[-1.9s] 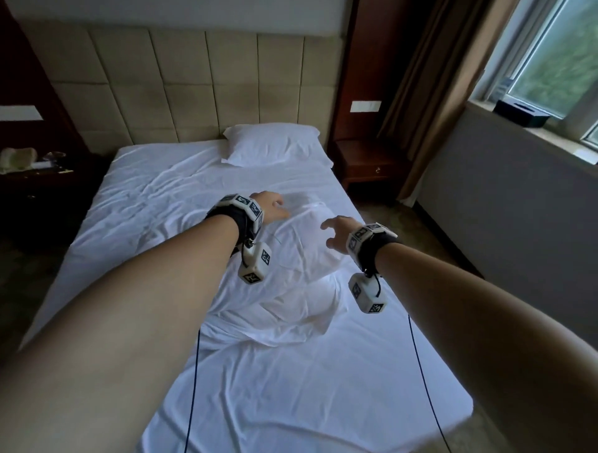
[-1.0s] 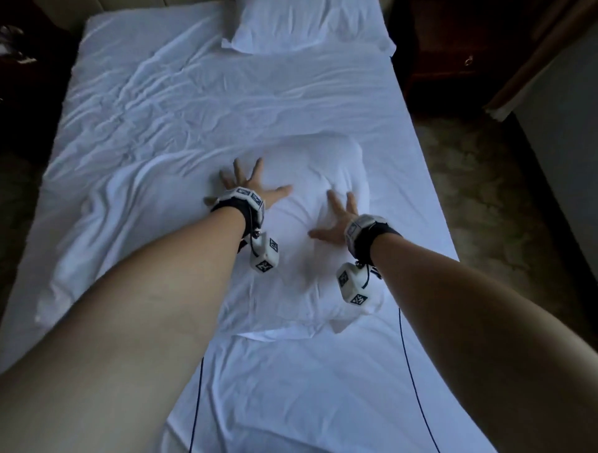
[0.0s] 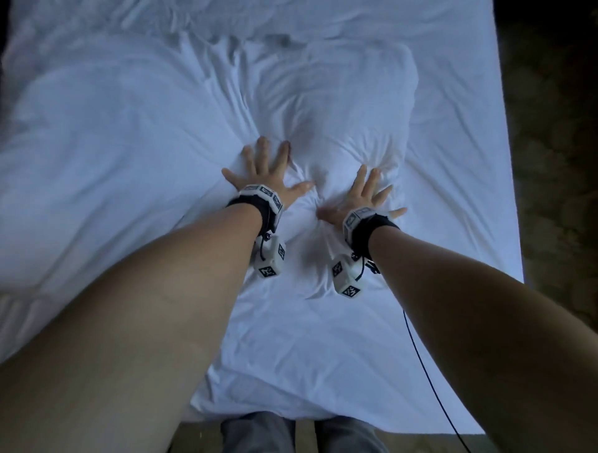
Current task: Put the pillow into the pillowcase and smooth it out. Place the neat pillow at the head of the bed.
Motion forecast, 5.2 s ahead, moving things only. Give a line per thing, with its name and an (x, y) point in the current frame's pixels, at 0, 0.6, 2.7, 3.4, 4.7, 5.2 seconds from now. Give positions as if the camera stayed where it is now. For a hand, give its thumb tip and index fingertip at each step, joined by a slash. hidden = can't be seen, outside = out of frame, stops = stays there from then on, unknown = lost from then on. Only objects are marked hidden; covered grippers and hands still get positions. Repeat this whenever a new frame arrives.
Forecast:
white pillow in wrinkled pillowcase: (206, 168) (242, 164) (212, 169) (212, 169) (212, 169) (215, 175)
left hand: (312, 182)/(286, 143) (105, 185)/(55, 153) outside outside (429, 225)/(391, 271) (335, 183)/(308, 240)
right hand: (314, 206)/(364, 168) (170, 215)/(182, 174) outside outside (508, 56)/(469, 25) (350, 58)/(325, 21)

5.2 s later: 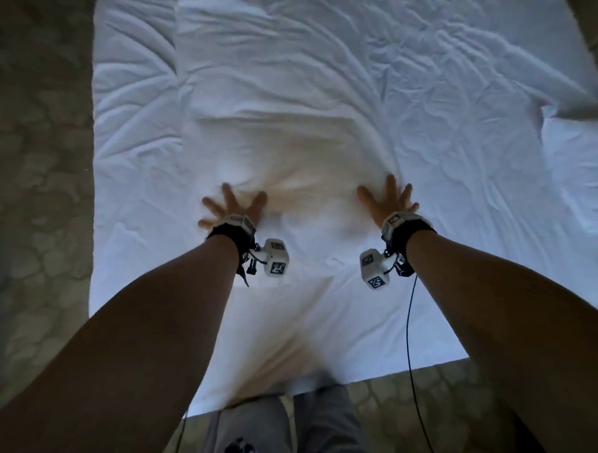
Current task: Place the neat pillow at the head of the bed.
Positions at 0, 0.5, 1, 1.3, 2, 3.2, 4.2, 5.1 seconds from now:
white pillow in wrinkled pillowcase: (285, 131) (282, 148) (283, 141) (280, 137) (275, 130) (273, 141) (405, 177) (466, 203)
left hand: (267, 191)/(228, 184) (277, 205)/(235, 198) (275, 208)/(233, 208) (278, 215)/(248, 213) (378, 172)/(352, 149) (374, 169)/(331, 151) (560, 216)/(507, 192) outside/(597, 157)
right hand: (356, 187)/(389, 174) (339, 201)/(372, 186) (351, 210)/(381, 194) (372, 210)/(385, 202) (402, 180)/(403, 178) (384, 156)/(389, 164) (556, 201)/(553, 208) outside

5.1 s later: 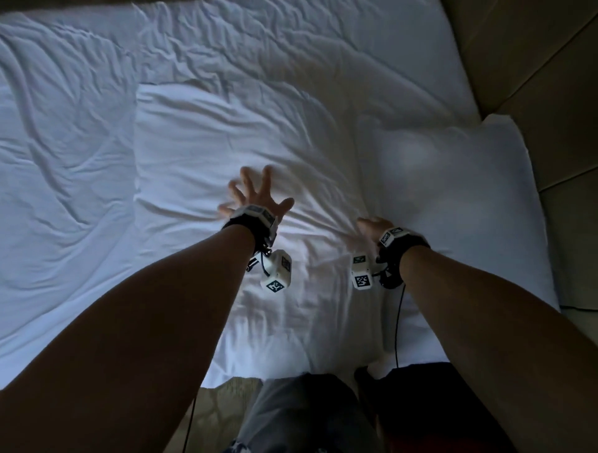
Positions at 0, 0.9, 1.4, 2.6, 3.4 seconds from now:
white pillow in wrinkled pillowcase: (257, 215) (259, 214) (279, 204) (314, 215) (331, 232)
left hand: (296, 201)/(270, 168) (291, 139)/(257, 126) (321, 131)/(287, 114) (378, 274)/(353, 229) (414, 274)/(386, 231)
right hand: (355, 218)/(364, 222) (322, 140)/(339, 166) (365, 149)/(376, 142) (403, 293)/(401, 300) (464, 302)/(465, 308)

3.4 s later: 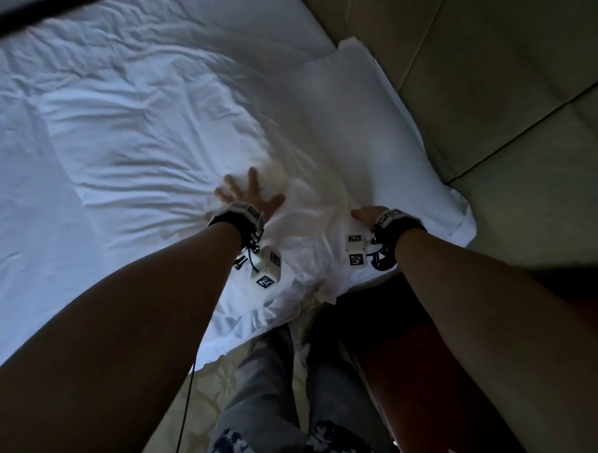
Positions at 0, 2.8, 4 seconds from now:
white pillow in wrinkled pillowcase: (196, 187) (207, 119) (228, 138)
smooth white pillow: (374, 149) (346, 137) (347, 145)
left hand: (287, 196)/(254, 169) (382, 104)/(345, 101) (319, 177)/(315, 176)
right hand: (351, 206)/(360, 213) (448, 157)/(451, 136) (410, 123)/(420, 102)

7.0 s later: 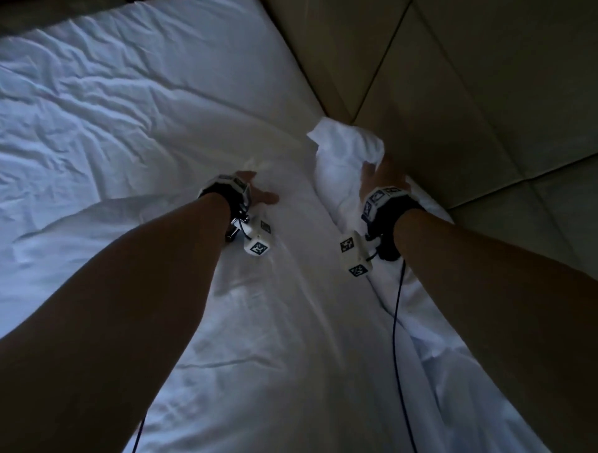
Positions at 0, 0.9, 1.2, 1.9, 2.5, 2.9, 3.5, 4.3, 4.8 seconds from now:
white pillow in wrinkled pillowcase: (234, 322) (269, 307) (261, 351) (299, 408) (293, 344) (281, 339) (265, 332) stops
smooth white pillow: (406, 262) (425, 261) (429, 253) (433, 267) (451, 264) (454, 250) (453, 275) (445, 267) (445, 267)
left hand: (284, 201)/(257, 178) (345, 182)/(334, 152) (373, 250)/(365, 217) outside/(519, 416) outside/(571, 444) outside outside outside/(390, 404) (335, 248)/(317, 180)
right hand: (370, 158)/(383, 157) (413, 167)/(444, 144) (446, 278)/(485, 233) outside outside/(427, 447) unknown

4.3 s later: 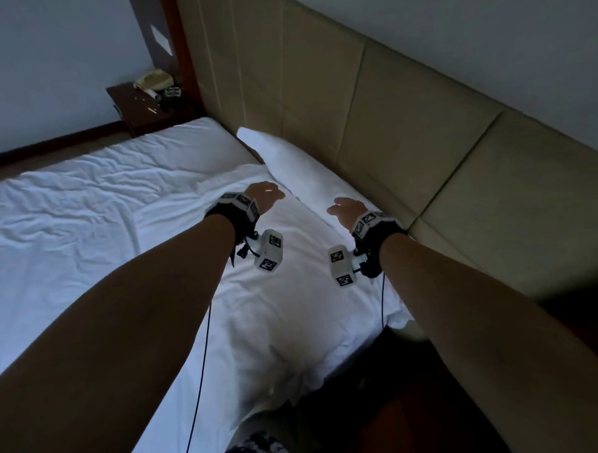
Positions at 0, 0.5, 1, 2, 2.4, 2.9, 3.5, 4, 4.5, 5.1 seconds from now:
white pillow in wrinkled pillowcase: (248, 266) (248, 266) (240, 252) (244, 261) (238, 255) (240, 253) (246, 259) (251, 267) (247, 258) (241, 254)
smooth white pillow: (322, 191) (322, 191) (317, 201) (332, 210) (321, 208) (320, 206) (325, 213) (333, 218) (326, 210) (314, 200)
left hand: (282, 193)/(276, 187) (264, 181)/(252, 162) (284, 214)/(278, 193) (311, 236)/(306, 214) (323, 254)/(318, 229) (325, 261)/(320, 235) (363, 306)/(363, 269) (345, 313)/(349, 279) (351, 283)/(347, 252) (293, 220)/(285, 195)
right hand: (327, 208)/(333, 200) (286, 174)/(301, 155) (285, 168)/(287, 161) (336, 231)/(345, 198) (338, 216)/(333, 211) (341, 243)/(336, 208) (380, 281)/(368, 244) (391, 272)/(373, 243) (357, 264)/(357, 219) (290, 206)/(305, 167)

